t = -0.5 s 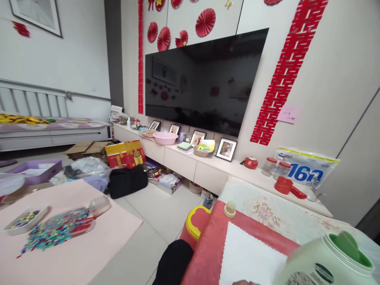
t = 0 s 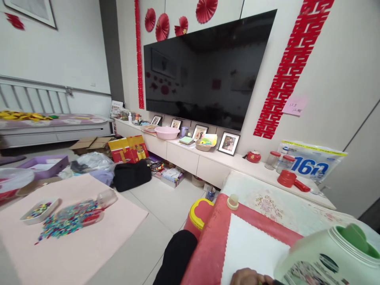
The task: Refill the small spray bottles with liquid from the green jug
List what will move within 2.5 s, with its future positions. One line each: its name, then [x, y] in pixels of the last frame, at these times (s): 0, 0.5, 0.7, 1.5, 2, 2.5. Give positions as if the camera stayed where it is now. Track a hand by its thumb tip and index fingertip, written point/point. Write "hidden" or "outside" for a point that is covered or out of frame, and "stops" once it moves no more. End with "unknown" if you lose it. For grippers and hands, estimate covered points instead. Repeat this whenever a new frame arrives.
pale green detergent jug: [324, 265] [324, 265] [324, 265] [324, 265] [341, 283] outside
dark green round bottle: hidden outside outside [255, 261] stops

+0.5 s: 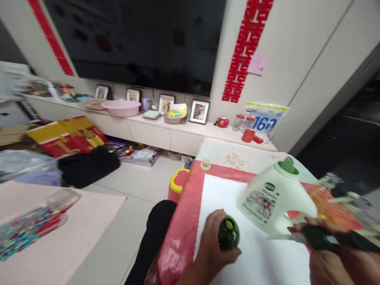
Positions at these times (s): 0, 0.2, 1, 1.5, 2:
pale green detergent jug: [273, 199] [273, 199] [273, 199] [279, 201] [282, 211]
dark green round bottle: [228, 234] [229, 237] [224, 206] stops
dark green pump head: [324, 239] [272, 234] [255, 253] stops
left hand: [238, 255]/[226, 217] [237, 252]/[225, 216] [229, 217]/[221, 193] stops
right hand: [314, 251]/[323, 225] [274, 247]/[269, 233] [317, 259]/[316, 244] [298, 218]/[301, 210] [306, 221]/[311, 220]

